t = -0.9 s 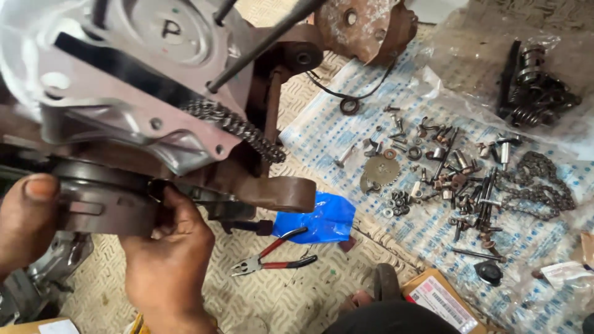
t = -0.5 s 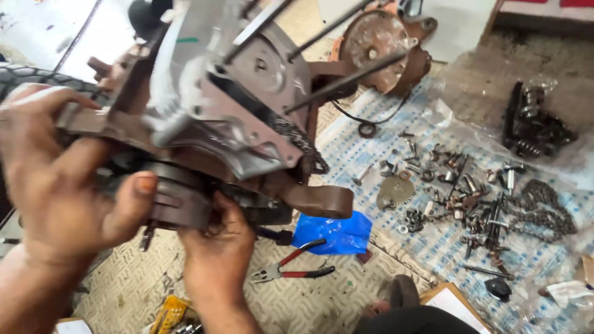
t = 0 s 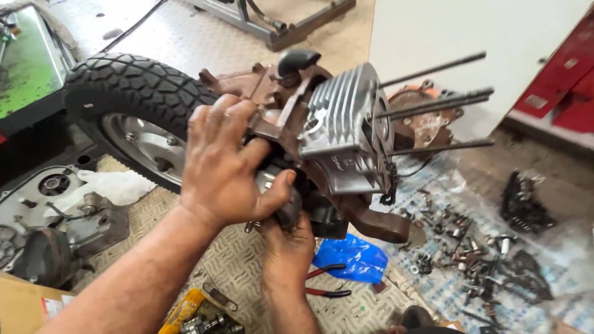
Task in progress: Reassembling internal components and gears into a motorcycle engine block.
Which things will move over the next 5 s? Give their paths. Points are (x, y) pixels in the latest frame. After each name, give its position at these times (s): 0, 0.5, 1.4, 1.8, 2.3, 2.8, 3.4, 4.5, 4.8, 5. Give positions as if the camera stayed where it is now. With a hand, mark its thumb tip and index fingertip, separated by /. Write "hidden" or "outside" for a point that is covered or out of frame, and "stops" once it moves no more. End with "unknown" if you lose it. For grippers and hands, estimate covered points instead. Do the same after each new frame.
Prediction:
red-handled pliers: (320, 281) (320, 281) (286, 282) (303, 281) (344, 247) (262, 200) (336, 273) (208, 265) stops
round steel flywheel rotor: (281, 197) (245, 190) (245, 190) (245, 190) (245, 190) (245, 190) (245, 190) (241, 186) (244, 191) (246, 191)
left hand: (287, 173)/(259, 148) (182, 177)/(158, 135) (197, 206)/(194, 184) (202, 207)/(174, 169) (197, 217)/(187, 159) (217, 212)/(196, 157) (202, 217)/(191, 158) (208, 192)/(195, 153) stops
right hand: (263, 212)/(276, 201) (256, 321)/(259, 288) (276, 287)/(273, 271) (295, 293)/(302, 281) (345, 295)/(325, 259) (275, 251)/(230, 208) (360, 292)/(345, 254) (251, 207)/(259, 190) (255, 212)/(264, 191) (259, 212)/(267, 194)

